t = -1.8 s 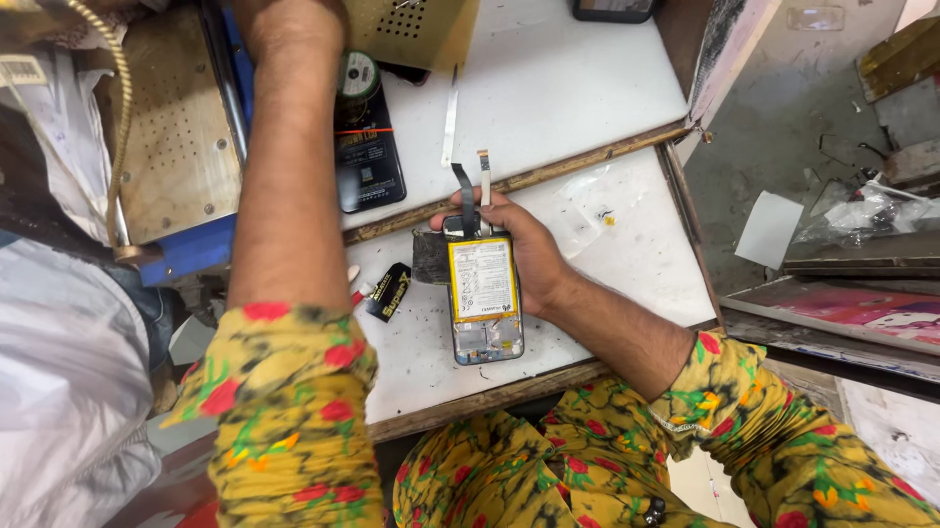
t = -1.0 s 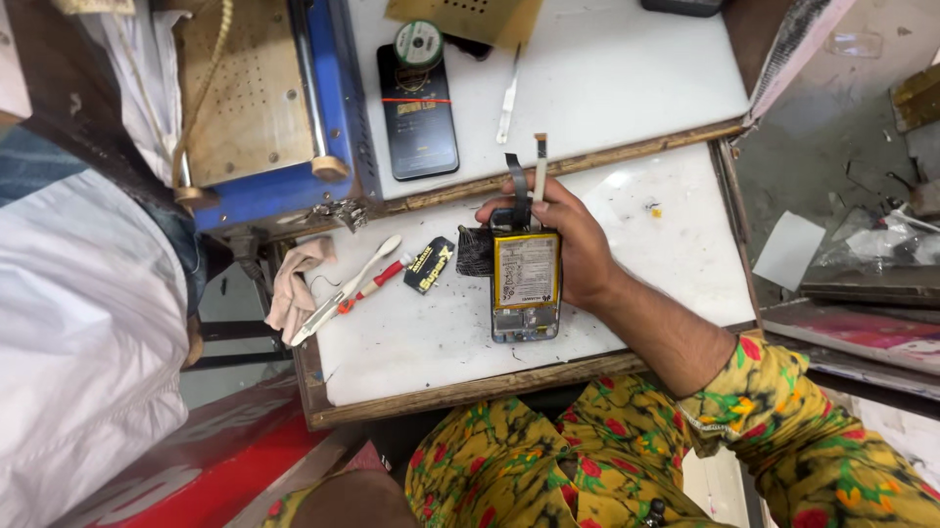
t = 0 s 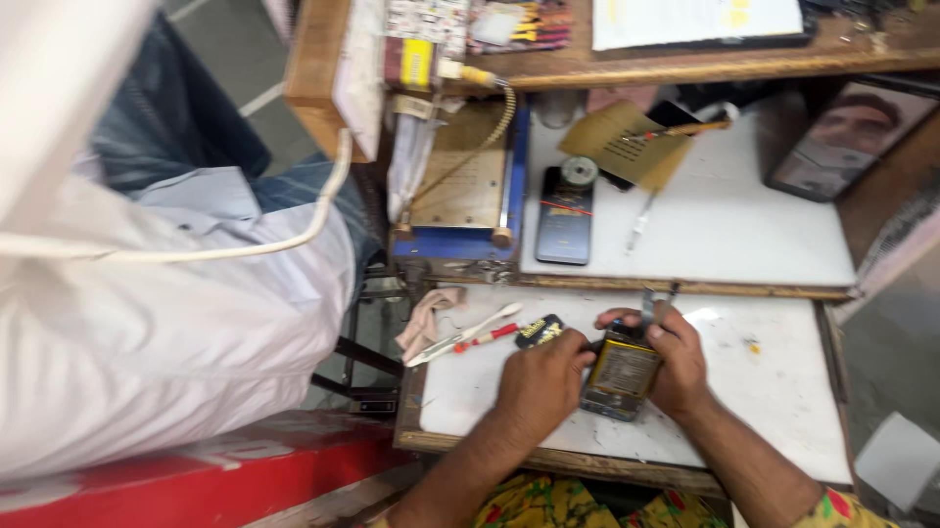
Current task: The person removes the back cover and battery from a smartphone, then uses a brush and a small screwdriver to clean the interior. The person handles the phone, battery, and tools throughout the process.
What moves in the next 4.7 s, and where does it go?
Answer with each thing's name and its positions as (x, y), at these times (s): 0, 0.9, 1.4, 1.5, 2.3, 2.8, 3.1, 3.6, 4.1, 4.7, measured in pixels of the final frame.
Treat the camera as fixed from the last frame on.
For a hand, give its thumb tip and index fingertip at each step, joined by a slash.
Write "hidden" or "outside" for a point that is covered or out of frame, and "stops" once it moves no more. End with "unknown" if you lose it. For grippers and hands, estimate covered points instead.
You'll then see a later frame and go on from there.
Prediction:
left hand: (591, 352)/(583, 349) (592, 339)/(600, 325) (587, 348)/(583, 346) (584, 351)/(579, 350) (577, 355)/(575, 357) (582, 354)/(580, 357) (576, 354)/(582, 348) (583, 352)/(590, 348) stops
right hand: (648, 334)/(637, 336) (641, 327)/(634, 332) (638, 338)/(617, 334) (635, 339)/(615, 336) (636, 341)/(620, 340) (645, 332)/(633, 337) stops

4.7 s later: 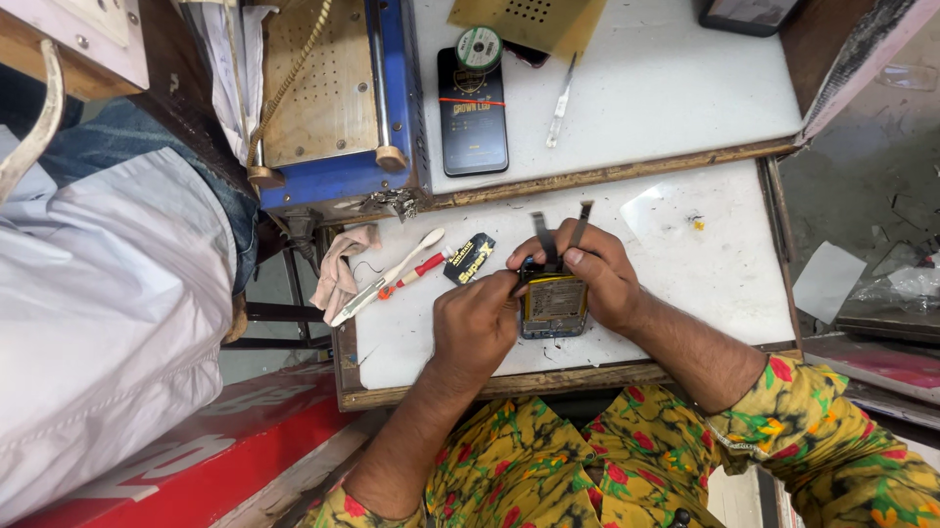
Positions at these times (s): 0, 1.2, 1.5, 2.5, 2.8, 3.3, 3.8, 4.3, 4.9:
thin black pry card: (520, 280) (520, 286) hidden hidden hidden hidden (505, 302) (508, 293) (515, 296)
left hand: (506, 287)/(513, 279) (506, 277)/(515, 272) (514, 282)/(527, 275) (517, 299)/(523, 296) (545, 289)/(542, 295) (519, 287)/(527, 278) (509, 301)/(500, 303) (512, 298)/(501, 303) (512, 292)/(504, 304)
right hand: (573, 251)/(558, 264) (575, 246)/(560, 259) (578, 241)/(560, 255) (581, 253)/(566, 264) (577, 250)/(561, 266) (567, 252)/(548, 266) (569, 255)/(551, 269) (584, 218)/(565, 236) (584, 207)/(561, 220)

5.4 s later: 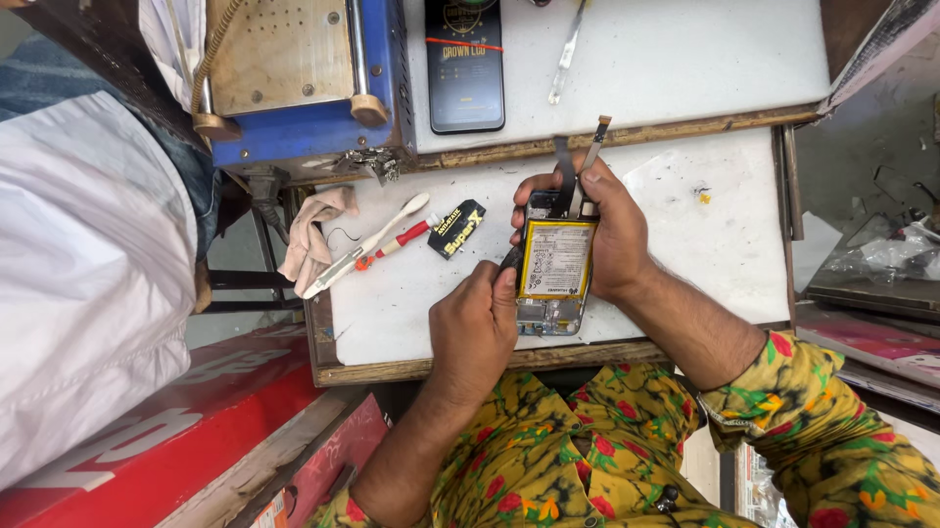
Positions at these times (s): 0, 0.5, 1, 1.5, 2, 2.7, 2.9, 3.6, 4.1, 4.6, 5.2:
opened smartphone with yellow-edged battery: (557, 264) (557, 261) (556, 272) (552, 277) (557, 274) (558, 272) (555, 272) (558, 273) (561, 276) (553, 285) (558, 279)
thin black pry card: (511, 263) (514, 268) (505, 287) (503, 287) (506, 300) (505, 305) (509, 294) (507, 304) (518, 322) (513, 267) (516, 276)
left hand: (511, 271)/(499, 286) (516, 278)/(504, 290) (512, 295)/(503, 312) (519, 298)/(515, 320) (521, 306)/(516, 331) (523, 308)/(516, 328) (525, 303)/(518, 322) (527, 309)/(515, 337) (530, 328)/(521, 350) (515, 277)/(507, 286) (516, 284)/(505, 280)
right hand: (590, 168)/(563, 180) (596, 165)/(566, 178) (589, 175)/(562, 190) (581, 182)/(551, 196) (580, 177)/(554, 192) (584, 176)/(558, 186) (581, 176)/(556, 189) (588, 174)/(562, 186) (589, 174)/(563, 187) (584, 187)/(561, 203) (591, 189)/(561, 210)

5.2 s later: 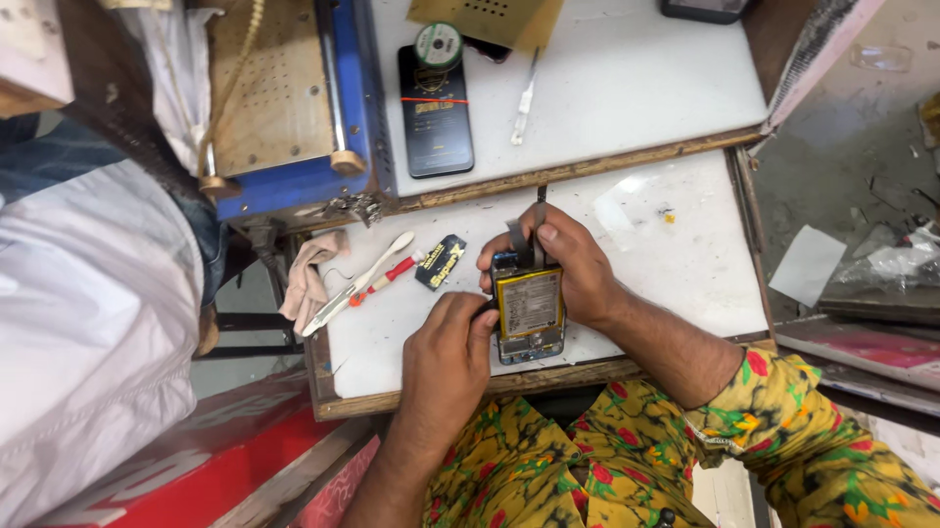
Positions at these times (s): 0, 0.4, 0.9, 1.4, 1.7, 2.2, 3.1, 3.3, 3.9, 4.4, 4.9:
opened smartphone with yellow-edged battery: (529, 305) (533, 287) (525, 283) (507, 274) (501, 280) (497, 292) (491, 303) stops
thin black pry card: (491, 305) hidden hidden hidden hidden (486, 313) (468, 337) (458, 341) (467, 334) (476, 321) (478, 322)
left hand: (491, 312)/(481, 310) (514, 324)/(504, 310) (502, 328)/(497, 310) (493, 305)/(498, 285) (483, 317)/(493, 296) (473, 336)/(478, 307) (459, 356)/(458, 335) (446, 361)/(444, 339) (452, 355)/(448, 337) (467, 340)/(464, 327) (471, 339)/(469, 331)
right hand: (549, 221)/(527, 242) (588, 224)/(537, 232) (604, 198)/(563, 232) (542, 303)/(530, 279) (541, 297)/(531, 276) (528, 303)/(522, 285) (530, 303)/(519, 292) (527, 303)/(520, 293) (518, 302)/(522, 294) (516, 303)/(517, 295) (511, 304)/(513, 295)

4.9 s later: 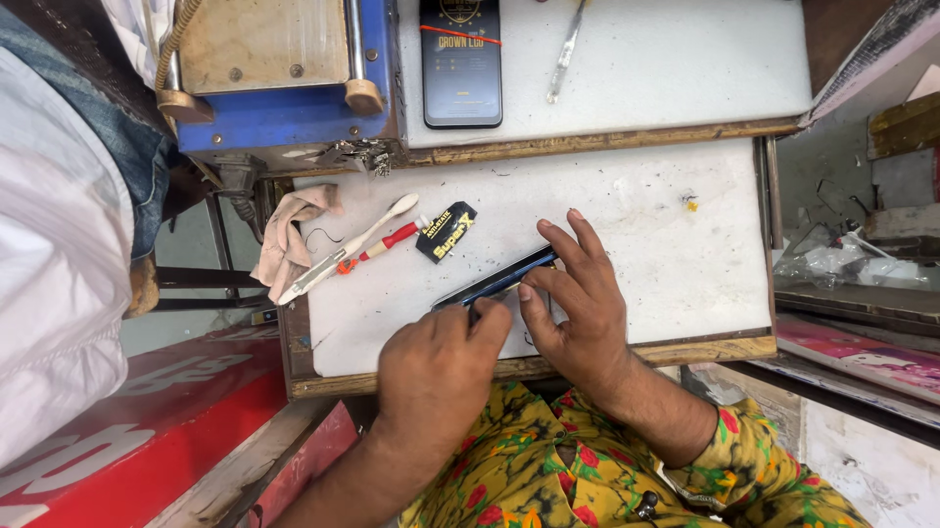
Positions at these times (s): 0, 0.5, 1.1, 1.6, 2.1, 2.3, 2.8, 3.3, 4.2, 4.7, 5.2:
opened smartphone with yellow-edged battery: (499, 280) (499, 281) (502, 279) (499, 283) (497, 282) (498, 282) (494, 279) (495, 281) (494, 282) (486, 268) (481, 273)
thin black pry card: (491, 305) (493, 305) (495, 305) (493, 312) (482, 312) (478, 312) (467, 312) (464, 314) (458, 318) (453, 312) (496, 283)
left hand: (481, 324)/(480, 315) (473, 326)/(476, 303) (482, 331)/(483, 301) (479, 330)/(479, 305) (493, 327)/(491, 307) (485, 333)/(485, 315) (471, 333)/(473, 315) (487, 324)/(488, 307) (440, 347)/(446, 322) (441, 347)/(442, 318) (474, 317)/(484, 282)

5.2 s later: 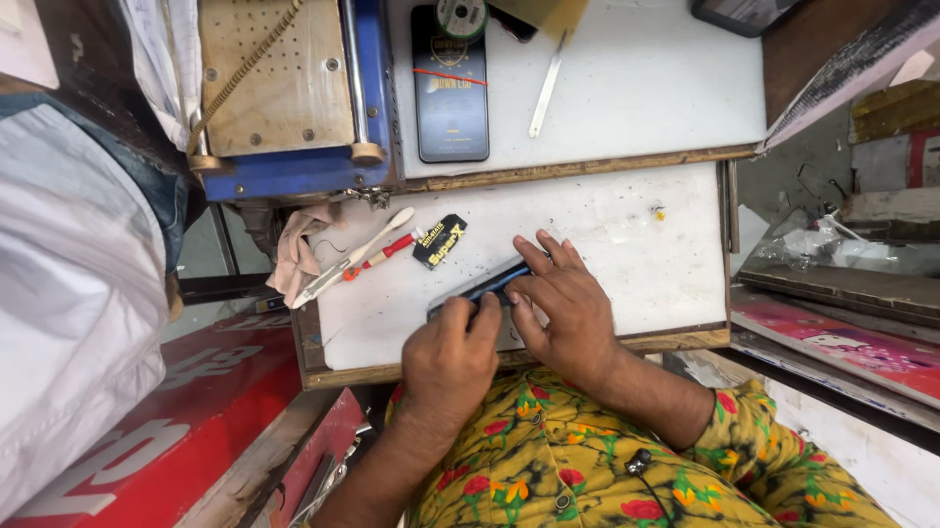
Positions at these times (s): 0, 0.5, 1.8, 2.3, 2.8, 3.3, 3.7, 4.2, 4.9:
thin black pry card: (496, 301) (490, 313) (489, 318) (487, 312) (498, 306) (509, 300) (493, 306) (465, 317) (475, 317)
left hand: (478, 329)/(486, 300) (476, 331)/(481, 314) (479, 333)/(482, 327) (483, 330)/(485, 326) (489, 325)/(492, 321) (493, 319)/(493, 314) (489, 322)/(488, 318) (452, 340)/(456, 333) (464, 333)/(466, 328)
right hand: (518, 298)/(518, 287) (523, 302)/(521, 291) (528, 300)/(528, 292) (531, 296)/(527, 288) (548, 299)/(530, 288) (547, 294)/(530, 285) (554, 291)/(535, 282) (557, 287)/(541, 280) (558, 290)/(543, 285)

